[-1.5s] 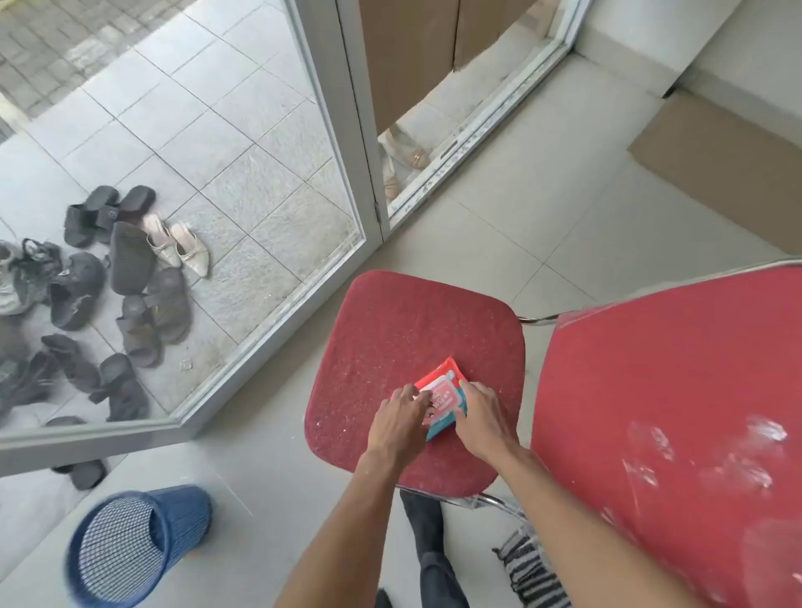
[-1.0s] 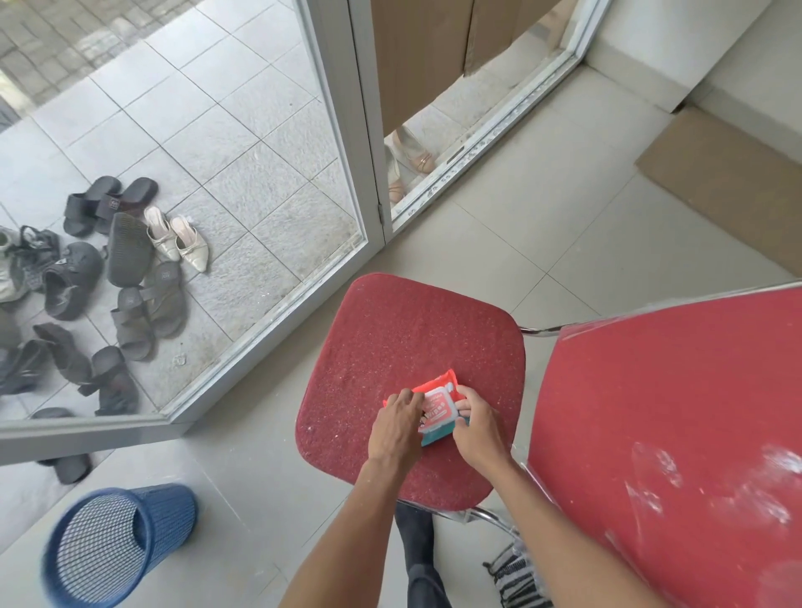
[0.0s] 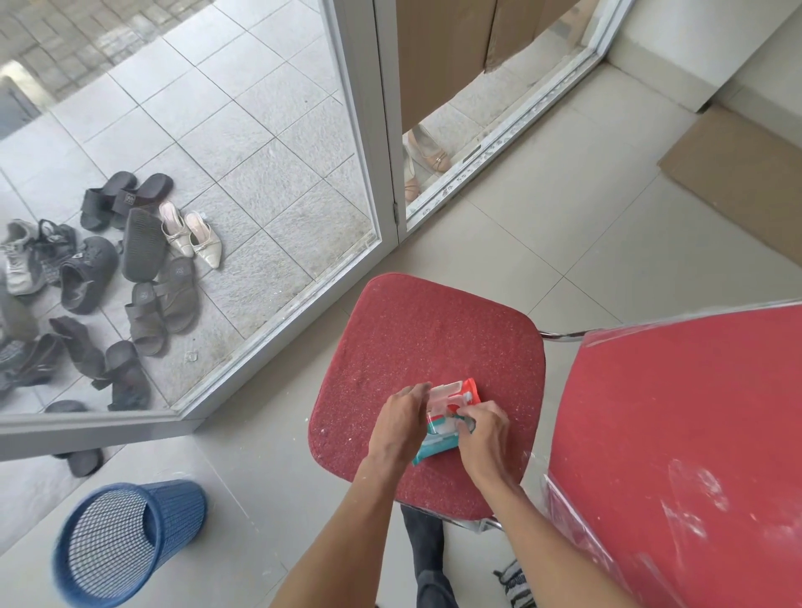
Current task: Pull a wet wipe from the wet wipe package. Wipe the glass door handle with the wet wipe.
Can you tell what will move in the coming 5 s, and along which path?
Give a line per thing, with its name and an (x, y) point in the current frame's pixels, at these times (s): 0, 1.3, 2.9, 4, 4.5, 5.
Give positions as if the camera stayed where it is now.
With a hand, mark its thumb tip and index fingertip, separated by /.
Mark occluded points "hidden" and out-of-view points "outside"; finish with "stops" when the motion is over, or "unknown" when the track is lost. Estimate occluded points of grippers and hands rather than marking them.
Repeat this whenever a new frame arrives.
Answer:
red and teal wet wipe package: (441, 419) (453, 420) (466, 425) (466, 425) hidden hidden
left hand: (420, 397)/(429, 392) (422, 401)/(433, 394) (445, 458)/(448, 413) unknown
right hand: (459, 421)/(459, 409) (450, 468)/(444, 409) (482, 463)/(492, 420) unknown

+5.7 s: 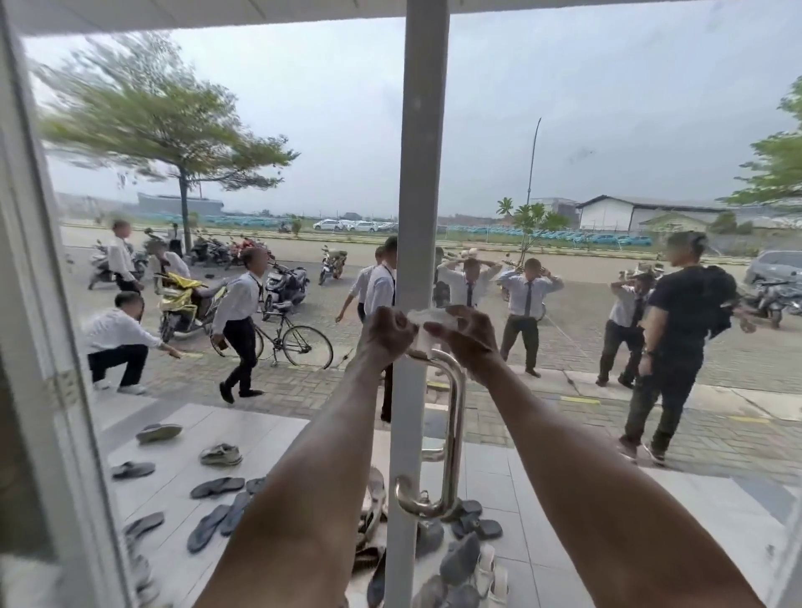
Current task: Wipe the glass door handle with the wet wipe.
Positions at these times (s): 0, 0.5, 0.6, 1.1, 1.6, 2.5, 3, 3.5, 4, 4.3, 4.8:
white wet wipe: (430, 321) (422, 325) (420, 329) (402, 343) (396, 334) (402, 336) (408, 330) (410, 329) (409, 335) (408, 334) (421, 345)
left hand: (414, 325)/(408, 335) (402, 329)/(397, 325) (400, 335)/(394, 333) (397, 354)/(392, 350) (394, 341)/(401, 334) (385, 332)/(401, 301) (398, 329)/(405, 300) (397, 333)/(405, 303) (398, 337)/(406, 308) (400, 336)/(406, 312) (405, 346)/(416, 319)
right hand: (425, 328)/(441, 316) (440, 321)/(448, 321) (437, 324)/(448, 324) (404, 333)/(413, 338) (401, 336)/(408, 347) (411, 353)/(403, 353) (409, 341)/(400, 337) (404, 341)/(400, 339) (414, 347)/(408, 343) (410, 351)/(405, 351) (423, 368)/(415, 354)

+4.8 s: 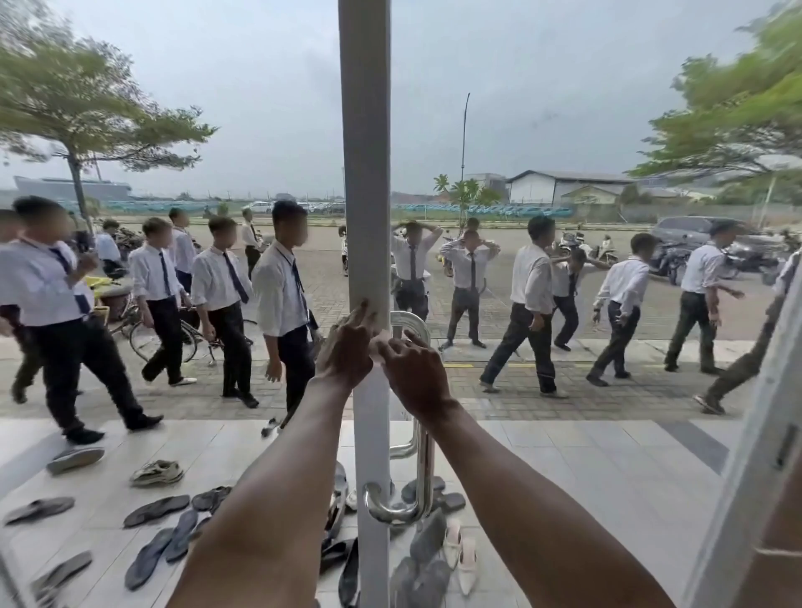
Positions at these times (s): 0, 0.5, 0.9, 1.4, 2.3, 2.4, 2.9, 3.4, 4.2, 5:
white wet wipe: (383, 342) (406, 357) (390, 352) (408, 359) (374, 349) (378, 346) (415, 361) (397, 358) (368, 347) (373, 350)
left hand: (365, 345)/(374, 312) (361, 357)/(384, 324) (362, 357)/(384, 329) (359, 359)/(382, 329) (350, 362)/(369, 327) (360, 366)/(378, 330) (401, 359)/(411, 343) (376, 368)/(390, 343) (360, 344)/(367, 355) (372, 336)/(382, 345)
right hand: (389, 368)/(378, 354) (410, 372)/(414, 352) (405, 357)/(395, 345) (408, 366)/(417, 360) (388, 359)/(385, 352) (384, 360)/(380, 358) (409, 372)/(420, 343) (412, 373)/(423, 367) (417, 372)/(419, 372) (416, 371)/(416, 371)

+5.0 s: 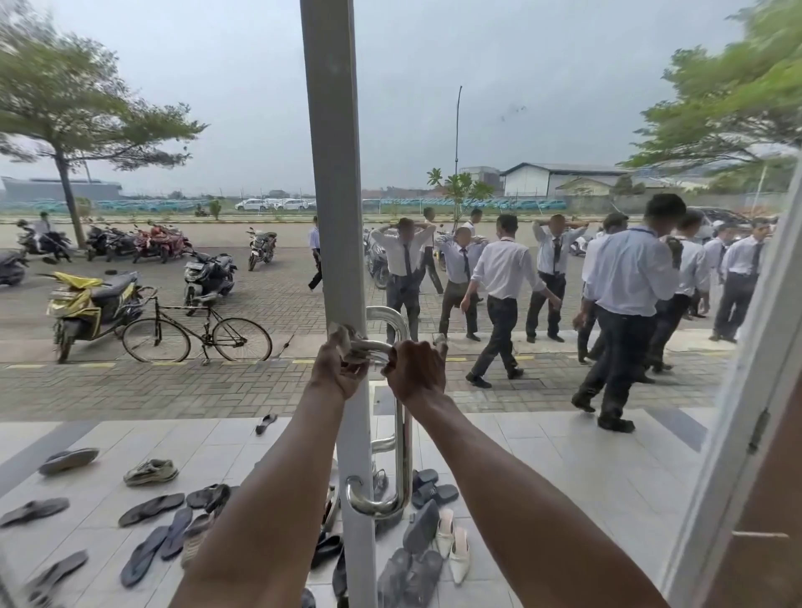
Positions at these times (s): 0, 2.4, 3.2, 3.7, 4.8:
white wet wipe: (347, 345) (369, 336) (372, 348) (347, 338) (400, 404)
left hand: (347, 331)/(356, 339) (388, 336)/(401, 337) (326, 342)/(330, 327) (344, 343)/(354, 336) (333, 350)/(350, 332)
right hand: (389, 365)/(390, 365) (386, 338)/(375, 324) (385, 361)/(379, 347) (367, 354)/(350, 346) (392, 405)/(395, 411)

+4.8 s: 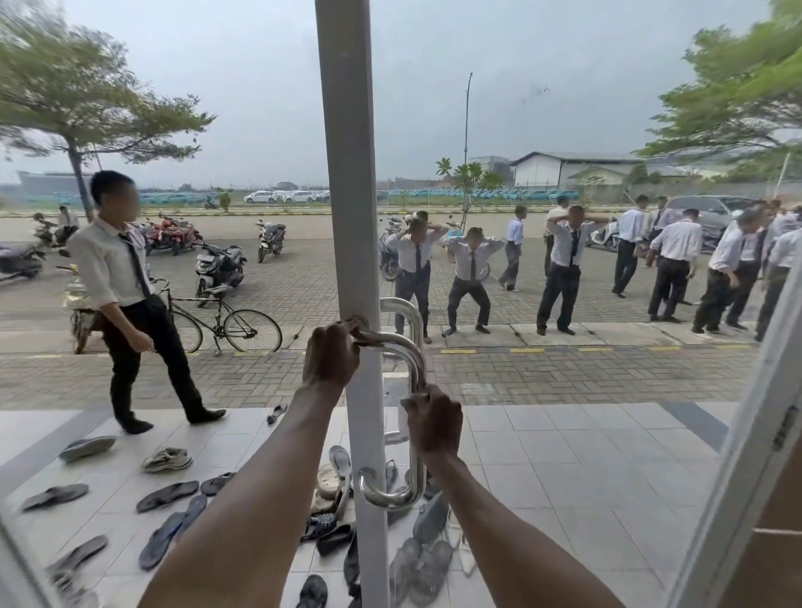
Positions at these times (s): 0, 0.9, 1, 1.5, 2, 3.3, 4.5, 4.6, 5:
white wet wipe: (415, 397) (413, 357) (414, 358) (416, 427) (413, 423) (416, 440) (413, 469) (409, 489) (399, 506)
left hand: (347, 343)/(364, 324) (348, 348)/(362, 328) (350, 344)/(365, 327) (354, 345)/(363, 327) (355, 352)/(355, 324) (353, 350)/(349, 325) (344, 475)/(356, 439) (347, 479)/(359, 443) (371, 517)/(381, 502)
right hand: (408, 398)/(410, 404) (407, 355)/(408, 365) (408, 356)/(408, 367) (409, 423)/(413, 426) (404, 422)/(405, 429) (405, 437)/(419, 432) (404, 463)/(413, 465) (407, 484)/(412, 487) (399, 494)/(410, 497)

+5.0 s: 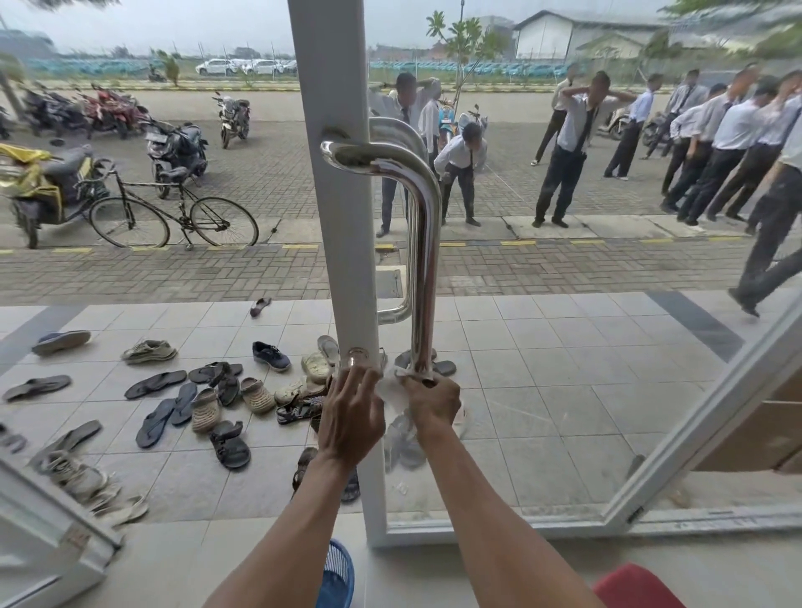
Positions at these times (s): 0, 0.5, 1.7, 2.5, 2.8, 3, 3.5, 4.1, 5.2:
white wet wipe: (399, 386) (401, 393) (356, 370) (370, 375) (381, 379) (349, 372) (368, 392) (385, 399) (365, 376)
left hand: (366, 399)/(377, 382) (419, 420)/(418, 419) (364, 366)/(354, 378) (353, 406)/(357, 354) (384, 427)/(379, 366) (375, 384)/(374, 363) (323, 375)/(376, 359) (329, 377)/(391, 372) (372, 419)/(366, 373)
right hand: (398, 373)/(411, 376) (398, 360)/(412, 375) (408, 338)/(417, 321) (407, 336)/(418, 319) stops

